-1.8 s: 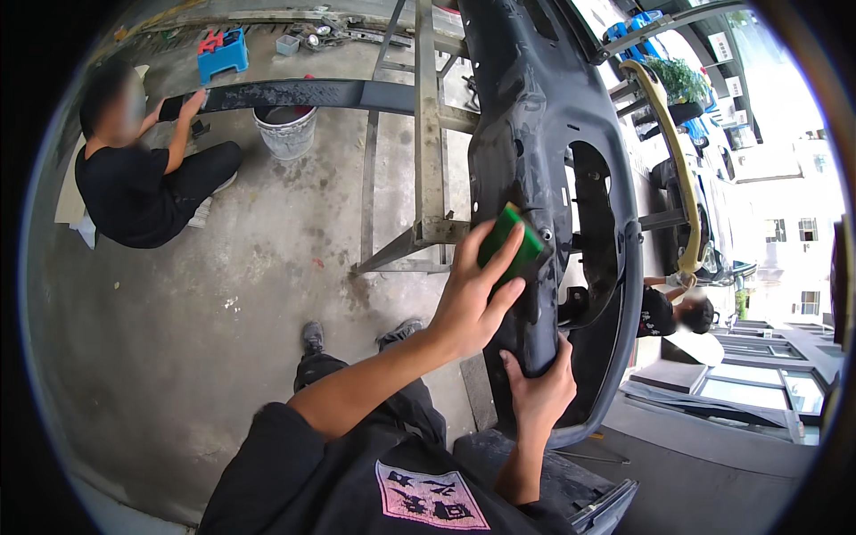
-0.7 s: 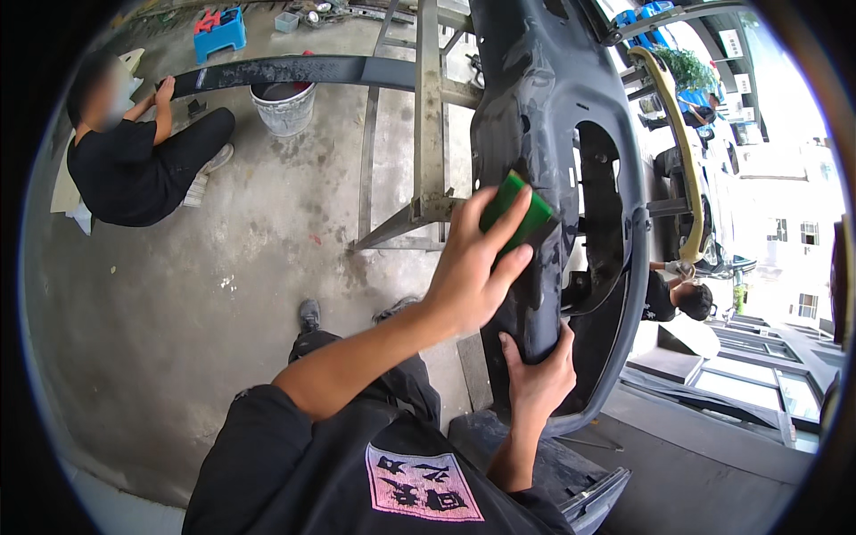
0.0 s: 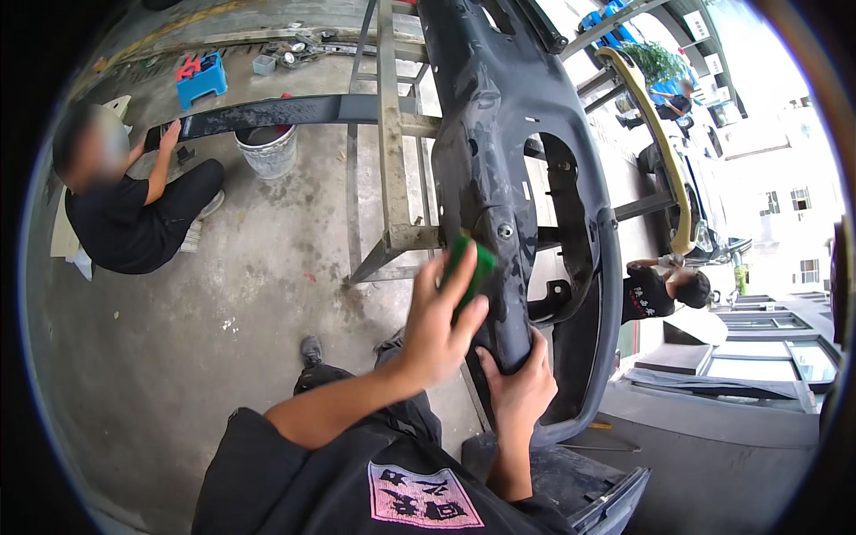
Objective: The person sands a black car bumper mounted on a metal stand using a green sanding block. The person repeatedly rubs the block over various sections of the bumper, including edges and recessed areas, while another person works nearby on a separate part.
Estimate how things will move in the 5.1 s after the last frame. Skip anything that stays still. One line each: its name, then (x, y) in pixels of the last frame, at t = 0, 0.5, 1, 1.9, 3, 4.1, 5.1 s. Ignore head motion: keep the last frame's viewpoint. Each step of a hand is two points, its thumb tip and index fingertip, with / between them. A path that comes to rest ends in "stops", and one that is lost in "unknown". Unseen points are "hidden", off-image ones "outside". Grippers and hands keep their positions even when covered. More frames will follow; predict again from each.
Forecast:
green sanding block: (465, 274) (475, 218) (471, 248) (474, 246) (480, 296) (471, 252) (467, 290)
left hand: (483, 303)/(473, 247) (489, 245)/(470, 193) (488, 284)/(476, 232) (492, 278)/(480, 222) (489, 322)/(490, 267) (498, 290)/(480, 232) (488, 313)/(483, 266)

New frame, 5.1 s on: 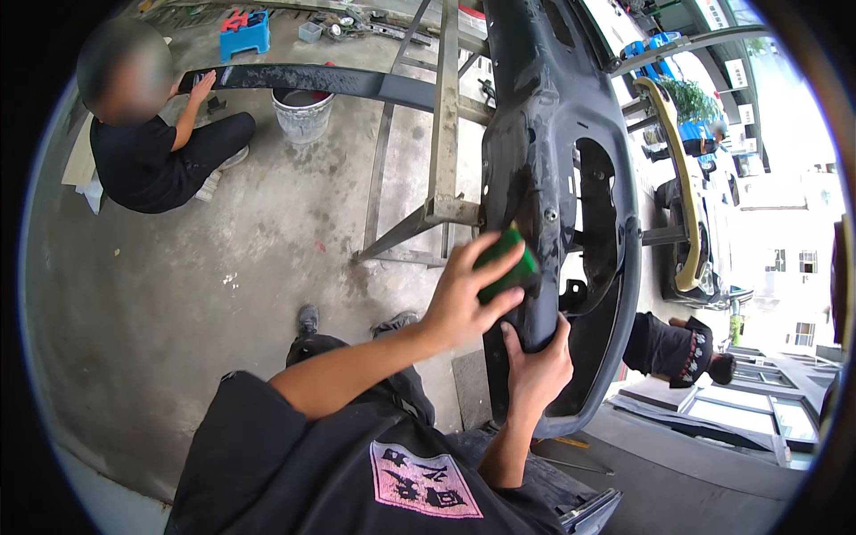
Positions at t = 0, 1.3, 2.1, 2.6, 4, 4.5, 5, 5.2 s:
green sanding block: (504, 266) (507, 236) (506, 248) (527, 194) (498, 192) (481, 218) (492, 224) (504, 193)
left hand: (520, 291)/(524, 245) (521, 272)/(530, 223) (516, 282)/(524, 233) (537, 228)/(542, 172) (526, 210)/(517, 172) (508, 237)/(504, 198) (512, 251)/(509, 208) (527, 216)/(522, 173)

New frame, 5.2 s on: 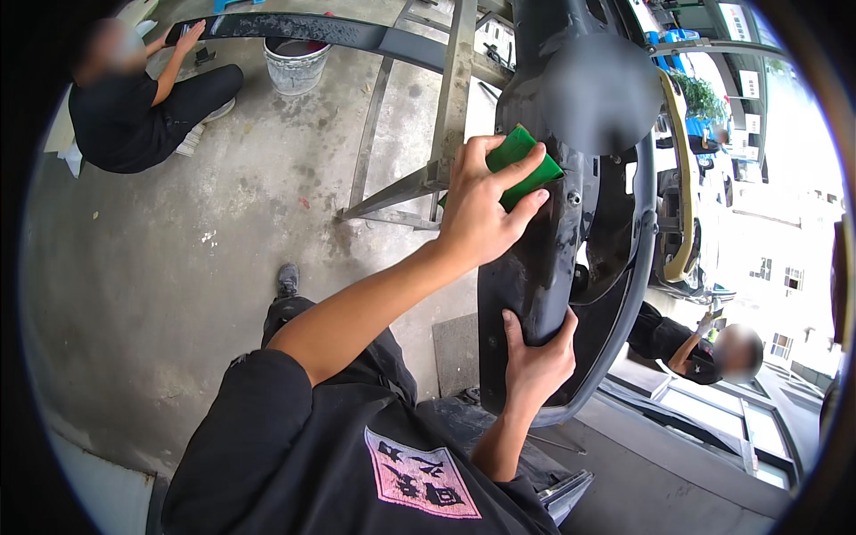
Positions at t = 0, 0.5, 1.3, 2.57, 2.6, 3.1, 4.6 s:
green sanding block: (519, 167) (513, 204) (524, 224) (493, 199) (482, 209) (269, 300) (330, 194)
left hand: (541, 196)/(542, 148) (538, 227)/(537, 179) (544, 257)/(544, 206) (505, 208)/(506, 166) (495, 215)/(498, 173) (275, 292)/(269, 263) (341, 192)/(358, 167)
right hand: (507, 311)/(560, 308) (508, 307)/(563, 302) (506, 310)/(559, 307) (503, 291)/(555, 289) (505, 292)/(556, 290) (512, 264)/(589, 248) (521, 212)/(581, 208)

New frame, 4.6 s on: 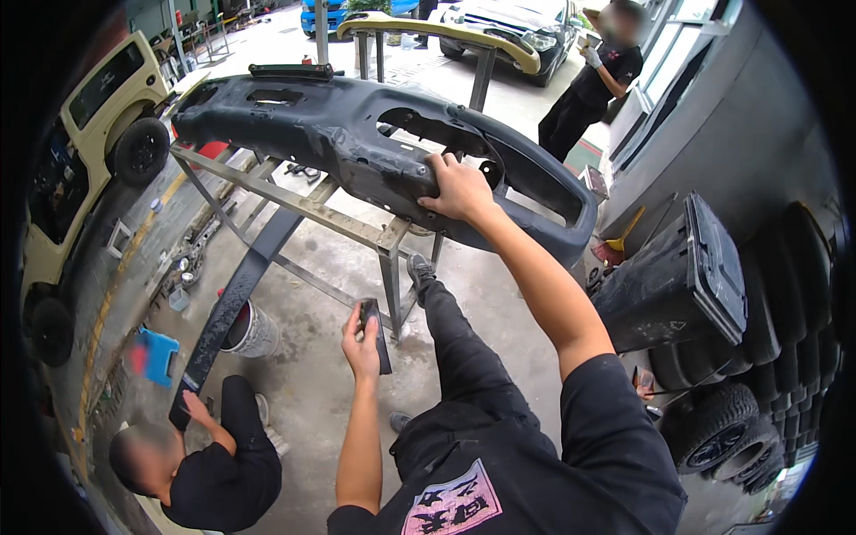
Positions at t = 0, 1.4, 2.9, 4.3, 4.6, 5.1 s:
green sanding block: (370, 328) (434, 234) (442, 231) (435, 217) (437, 224) (435, 213)
left hand: (373, 319)/(360, 303) (457, 231)/(428, 214) (465, 229)/(439, 210) (459, 219)/(429, 199) stops
right hand: (424, 204)/(432, 161) (443, 181)/(436, 162) (451, 167)/(440, 155) stops

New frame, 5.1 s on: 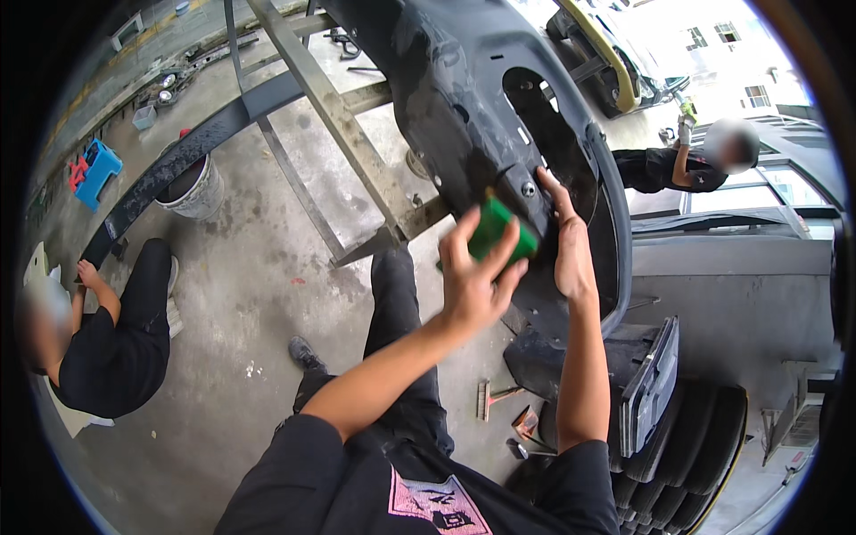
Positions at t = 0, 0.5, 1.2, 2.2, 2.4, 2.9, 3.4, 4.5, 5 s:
green sanding block: (499, 235) (495, 246) (504, 215) (427, 252) (435, 247) (476, 231) (482, 207) (461, 239) (457, 164)
left hand: (521, 265)/(516, 223) (520, 270)/(510, 227) (536, 238)/(529, 192) (455, 270)/(432, 225) (467, 265)/(443, 218) (509, 240)/(487, 200) (514, 231)/(504, 188) (494, 253)/(487, 215) (495, 183)/(479, 133)
right hand: (574, 216)/(541, 175) (582, 215)/(542, 170) (595, 208)/(549, 165) (508, 206)/(549, 165) (513, 183)/(554, 164) (529, 241)/(561, 182) (559, 236)/(563, 182) (558, 231)/(562, 181) (561, 225)/(562, 179)

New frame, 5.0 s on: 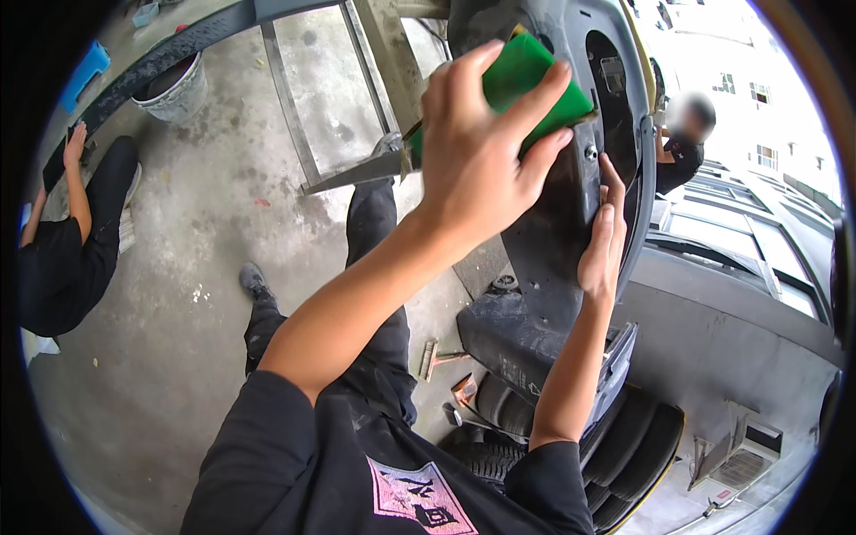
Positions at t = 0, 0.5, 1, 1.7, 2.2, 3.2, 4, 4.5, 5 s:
green sanding block: (522, 96) (510, 222) (519, 231) (535, 189) (536, 196) (520, 212) (526, 213) (540, 206) (547, 185)
left hand: (556, 133)/(565, 71) (535, 251)/(548, 207) (545, 259)/(554, 211) (559, 231)/(564, 177) (560, 233)/(567, 175) (548, 245)/(565, 196) (555, 246)/(577, 196) (561, 246)/(576, 193) (564, 222)/(575, 165)
right hand: (606, 203)/(609, 156) (613, 206)/(607, 158) (614, 220)/(610, 163) (623, 219)/(605, 162) (630, 223)/(606, 159) (626, 238)/(610, 166) (628, 225)/(608, 165) (626, 230)/(595, 169) (637, 228)/(603, 165)

